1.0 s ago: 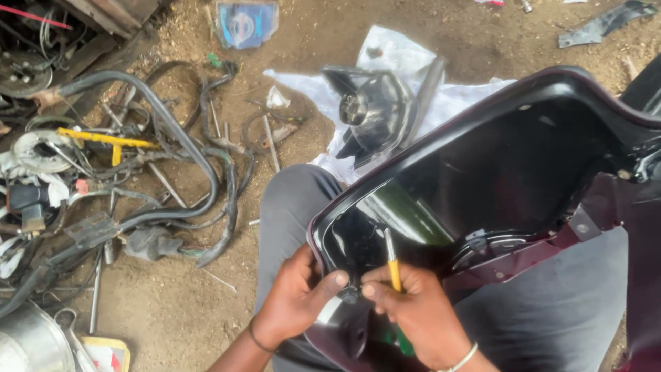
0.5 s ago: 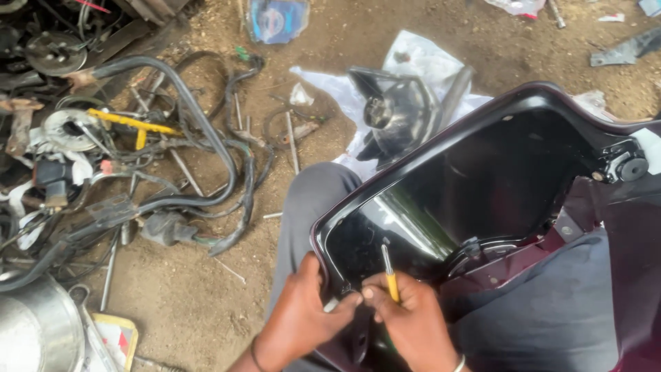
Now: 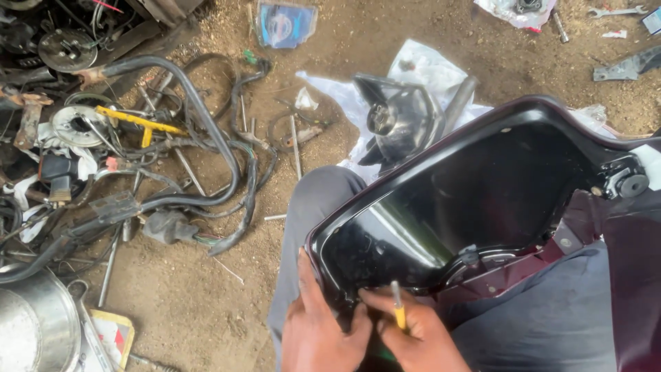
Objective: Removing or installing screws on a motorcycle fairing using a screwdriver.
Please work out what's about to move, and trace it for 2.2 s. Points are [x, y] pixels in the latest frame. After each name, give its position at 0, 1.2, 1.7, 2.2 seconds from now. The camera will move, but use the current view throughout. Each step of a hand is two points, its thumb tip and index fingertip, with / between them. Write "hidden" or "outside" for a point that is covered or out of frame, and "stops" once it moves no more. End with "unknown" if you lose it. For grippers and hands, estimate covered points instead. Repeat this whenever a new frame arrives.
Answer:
yellow and green screwdriver: [402, 324] [446, 346] [448, 333] [436, 289]
left hand: [360, 310]/[294, 244] [374, 307]/[298, 254] [369, 309]/[303, 256] [369, 302]/[325, 275]
right hand: [384, 322]/[365, 297] outside/[459, 349] [493, 366]/[461, 337] [463, 306]/[432, 284]

